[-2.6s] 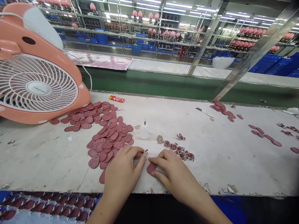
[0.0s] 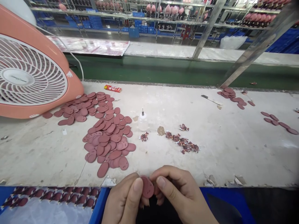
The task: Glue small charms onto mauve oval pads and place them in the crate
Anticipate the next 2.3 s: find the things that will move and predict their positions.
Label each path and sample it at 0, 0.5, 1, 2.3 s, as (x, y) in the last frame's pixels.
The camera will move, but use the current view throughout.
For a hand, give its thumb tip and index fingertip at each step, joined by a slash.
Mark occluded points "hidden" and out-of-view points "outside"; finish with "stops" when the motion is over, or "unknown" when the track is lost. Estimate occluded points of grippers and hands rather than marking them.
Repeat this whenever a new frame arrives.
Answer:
mauve oval pad: (147, 187) (99, 166) (16, 141) (16, 141)
clear glue bottle: (143, 122) (143, 122) (143, 122) (157, 187)
left hand: (143, 176)/(146, 203) (95, 153)/(99, 168) (66, 150)/(67, 153) outside/(133, 194)

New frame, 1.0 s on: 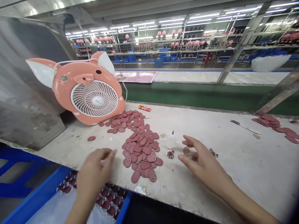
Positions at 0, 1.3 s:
clear glue bottle: (171, 140) (188, 199)
left hand: (115, 151)/(113, 154) (158, 217)/(167, 199)
right hand: (181, 153)/(184, 137) (169, 213)/(175, 195)

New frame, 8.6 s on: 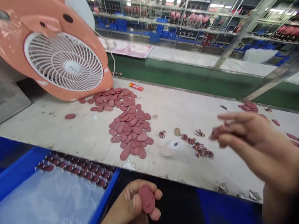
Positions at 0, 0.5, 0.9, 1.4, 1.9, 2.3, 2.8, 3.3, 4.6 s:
mauve oval pad: hidden (152, 221) (153, 217) (153, 213) (152, 213) (151, 216) outside outside (152, 207)
small red and white charm: (216, 133) (166, 217) (160, 215) (156, 214) (156, 214) (154, 221) outside outside (154, 212)
right hand: (222, 133)/(219, 116) (172, 219)/(160, 201) (165, 222)/(151, 210) (163, 219)/(148, 213) (163, 216)/(152, 217) (163, 221)/outside unknown

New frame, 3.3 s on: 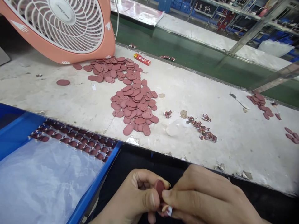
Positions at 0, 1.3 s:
mauve oval pad: (160, 193) (159, 177)
small red and white charm: (166, 210) (163, 181)
left hand: (164, 196)/(168, 193) (157, 169)/(162, 178)

